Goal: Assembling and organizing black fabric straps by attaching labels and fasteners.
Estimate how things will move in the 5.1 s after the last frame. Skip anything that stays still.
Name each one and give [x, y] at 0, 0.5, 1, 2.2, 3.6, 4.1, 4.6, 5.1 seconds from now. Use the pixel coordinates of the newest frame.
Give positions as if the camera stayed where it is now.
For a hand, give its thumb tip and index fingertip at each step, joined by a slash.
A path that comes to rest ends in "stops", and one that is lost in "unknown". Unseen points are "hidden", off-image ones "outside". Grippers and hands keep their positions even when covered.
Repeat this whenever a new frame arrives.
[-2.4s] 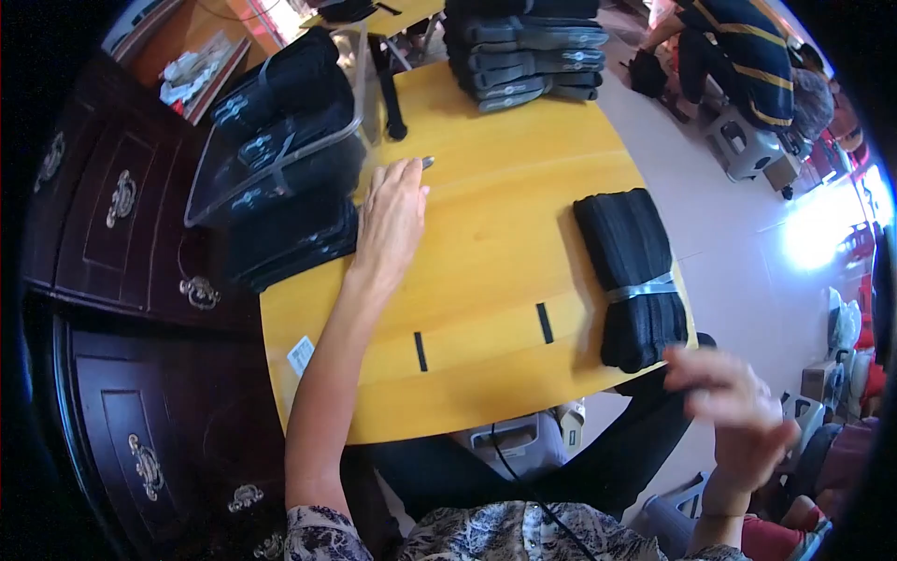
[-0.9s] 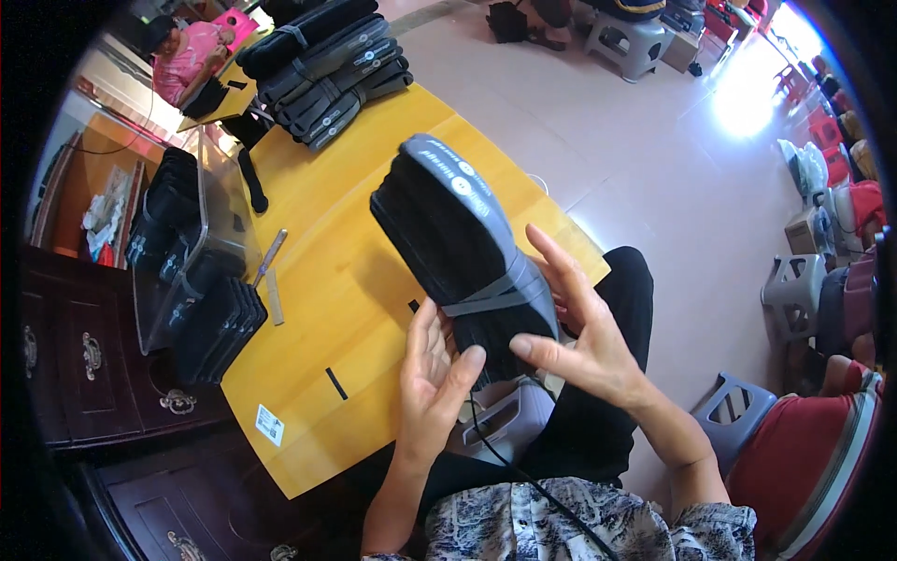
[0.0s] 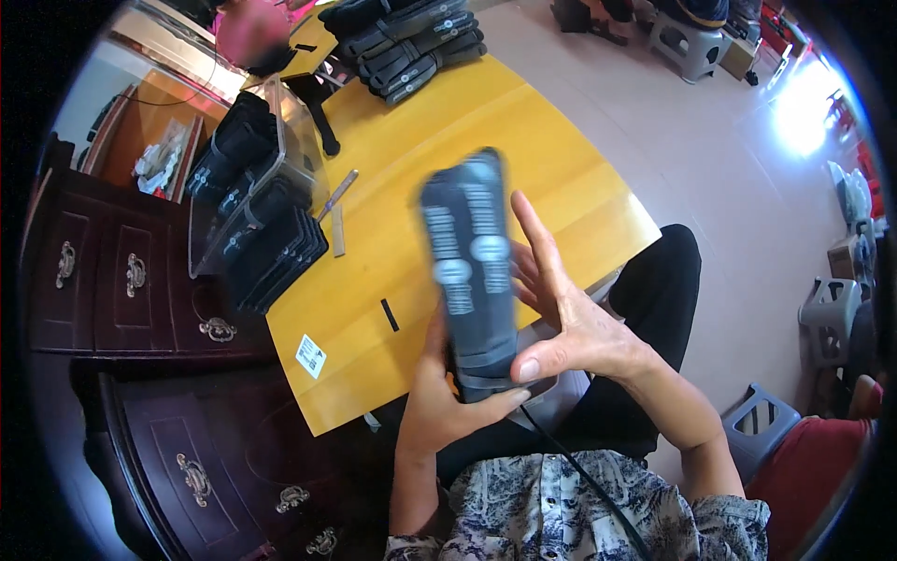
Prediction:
thick bundle of black and grey straps: [472, 278] [535, 264] [510, 270] [505, 272] [539, 313] [615, 324] [533, 284] [586, 272]
thin grey tie band: [486, 380] [517, 345] [514, 354] [497, 324] [495, 360] [591, 334] [529, 266] [510, 274]
left hand: [523, 391]/[466, 291] [514, 369]/[522, 339] [489, 367]/[484, 353] [480, 376]/[480, 352] [395, 276]/[412, 276] [414, 312]/[425, 313] [525, 363]/[517, 327] [499, 317]/[497, 301]
right hand: [507, 367]/[516, 213] [492, 277]/[516, 216] [447, 293]/[514, 187] [460, 265]/[500, 209] [579, 316]/[518, 263] [722, 281]/[580, 206] [619, 205]/[561, 186] [584, 209]/[536, 218]

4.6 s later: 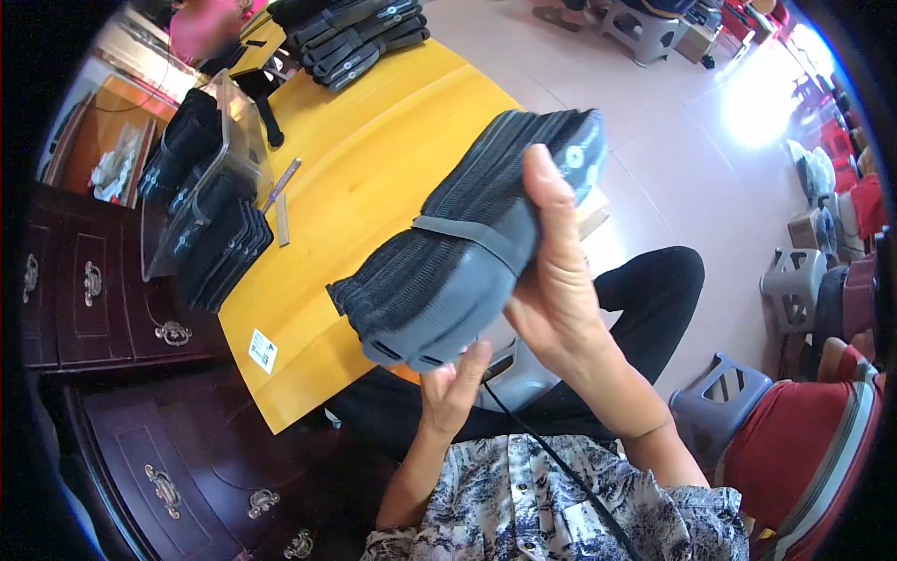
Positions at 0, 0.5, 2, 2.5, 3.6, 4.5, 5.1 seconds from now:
thick bundle of black and grey straps: [465, 241] [469, 233] [620, 219] [523, 129] [384, 100] [393, 95] [393, 95]
thin grey tie band: [469, 236] [438, 247] [215, 494] [246, 376] [235, 365] [273, 461] [339, 452]
left hand: [476, 338]/[465, 302] [445, 292]/[443, 277] [145, 497]/[143, 485] [218, 435]/[234, 416] [211, 440]/[236, 436] [289, 492]/[290, 459] [353, 465]/[357, 457]
right hand: [552, 157]/[494, 148] [518, 166]/[471, 182] [672, 183]/[602, 156] [498, 164]/[491, 91] [363, 162]/[319, 109] [336, 465]/[298, 455] [358, 448]/[347, 442]

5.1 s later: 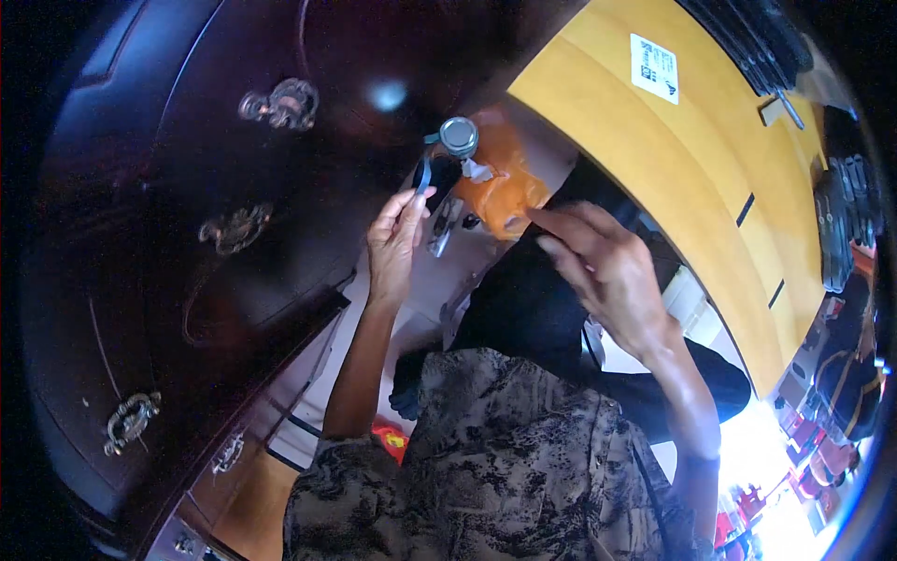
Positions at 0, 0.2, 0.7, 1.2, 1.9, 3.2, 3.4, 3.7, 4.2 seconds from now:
thin grey tie band: [426, 171] [436, 198] [484, 203] [484, 227] hidden hidden hidden hidden hidden
left hand: [419, 202]/[430, 199] [427, 209]/[432, 206] [481, 209]/[474, 205] [455, 218]/[452, 219] [387, 252]/[380, 248] [804, 245]/[847, 236] [806, 237]/[846, 223] [803, 240]/[843, 223] [816, 269]/[838, 273]
right hand: [547, 251]/[536, 222] [611, 297]/[604, 273] [624, 318]/[619, 302] [508, 440]/[484, 382] outside [820, 267]/[829, 268] [822, 268]/[829, 269] [820, 277]/[825, 282] [821, 282]/[825, 282]

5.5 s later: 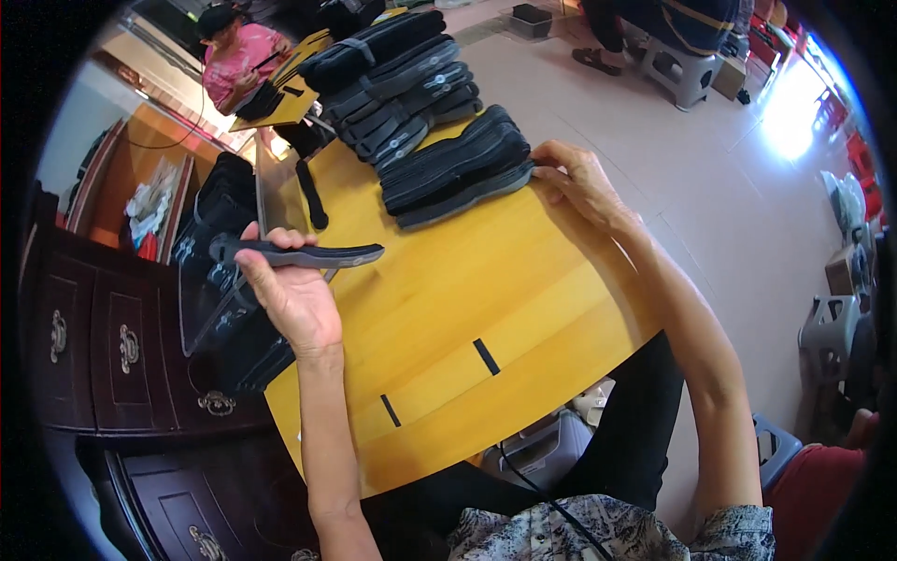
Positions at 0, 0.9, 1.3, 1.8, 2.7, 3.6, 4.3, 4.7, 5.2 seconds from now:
thin stack of dark grey straps: [301, 255] [322, 445] [402, 376] [425, 325] [425, 325] [425, 325] [425, 343] [461, 350] [461, 345]
small pointed metal tool: hidden [337, 276] [473, 244] [650, 256] [635, 266] [653, 271] [669, 280] [600, 337] [533, 314]
yellow wooden table: [421, 280] [421, 280] [421, 280] [421, 280] [407, 294] [415, 311] stops
left hand: [235, 261]/[256, 224] [328, 470]/[319, 436] [443, 374]/[429, 349] [381, 379]/[350, 349] [305, 481]/[324, 475] [312, 498]/[313, 490] [482, 333]/[465, 300] [513, 335]/[517, 310] [516, 335]/[513, 308]
right hand: [536, 172]/[530, 165] [351, 271]/[342, 255] [502, 267]/[505, 252] [642, 270]/[644, 255] [632, 277]/[634, 259] [650, 278]/[653, 264] [656, 293]/[657, 264] [604, 347]/[605, 326] [548, 323]/[549, 306]

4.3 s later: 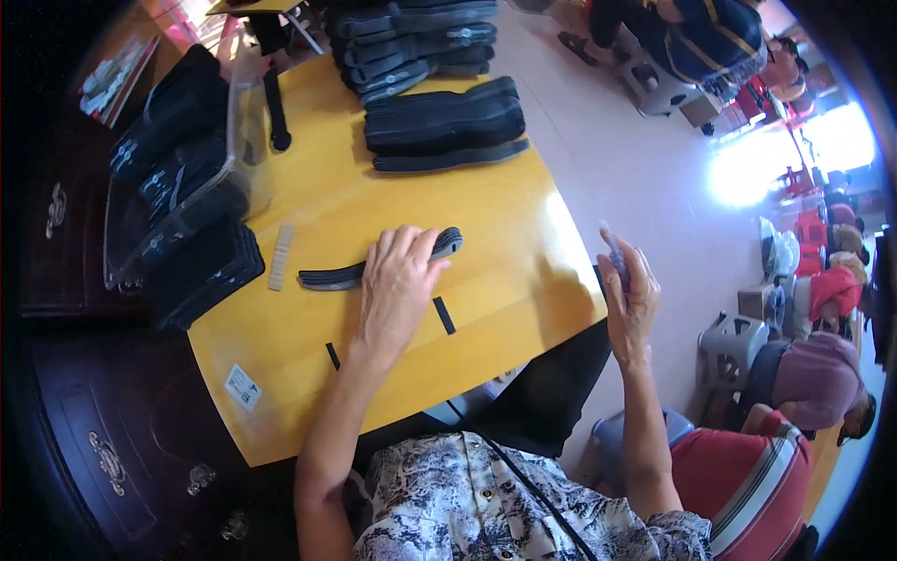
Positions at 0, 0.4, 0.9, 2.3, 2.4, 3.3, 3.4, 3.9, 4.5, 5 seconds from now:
thin stack of dark grey straps: [381, 269] [414, 280] [416, 276] [421, 269] stops
small pointed metal tool: [615, 255] [557, 287] [505, 256] [520, 257] [510, 253] [522, 258] [537, 254] [504, 254] [522, 254] [513, 264]
left hand: [444, 266]/[434, 233] [469, 274]/[479, 251] [473, 274]/[476, 249] stops
right hand: [601, 263]/[605, 241] [559, 295]/[561, 278] [514, 266]/[517, 252] [530, 267]/[533, 254] [520, 259]/[526, 248] [522, 265]/[536, 259] [532, 263]/[545, 257] [507, 256]/[520, 245] [514, 266]/[530, 260] [524, 271]/[535, 261]

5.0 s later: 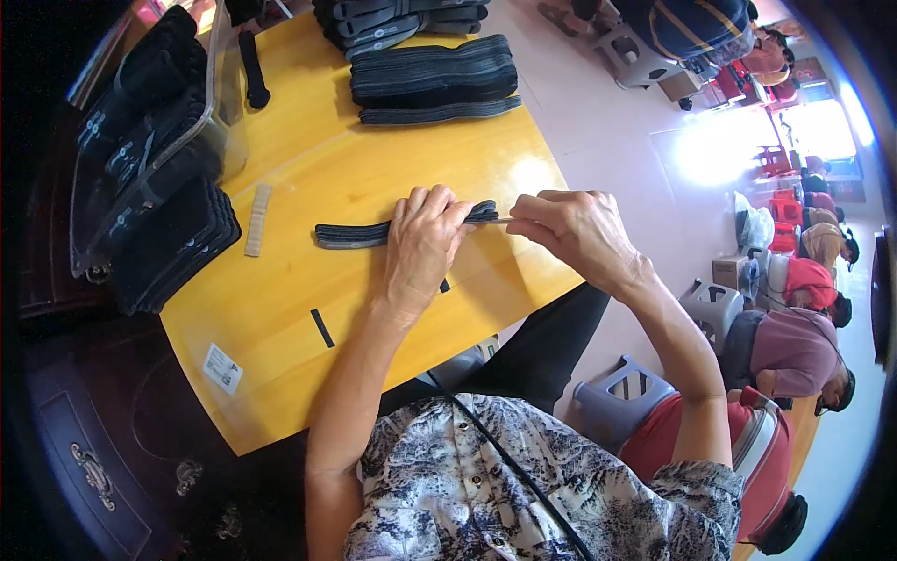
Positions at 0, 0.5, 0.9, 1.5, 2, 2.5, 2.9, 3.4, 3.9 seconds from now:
small pointed metal tool: [505, 220] [492, 213] [494, 211] [498, 207] [501, 205] [510, 213] [488, 199] [498, 193] [351, 120]
right hand: [516, 227]/[527, 217] [508, 225]/[516, 218] [499, 222]/[497, 214] [503, 234]/[502, 223] [497, 219]/[505, 206] [515, 225]/[513, 211] [501, 208]/[511, 196] [505, 206]/[512, 198] [404, 136]/[396, 123]

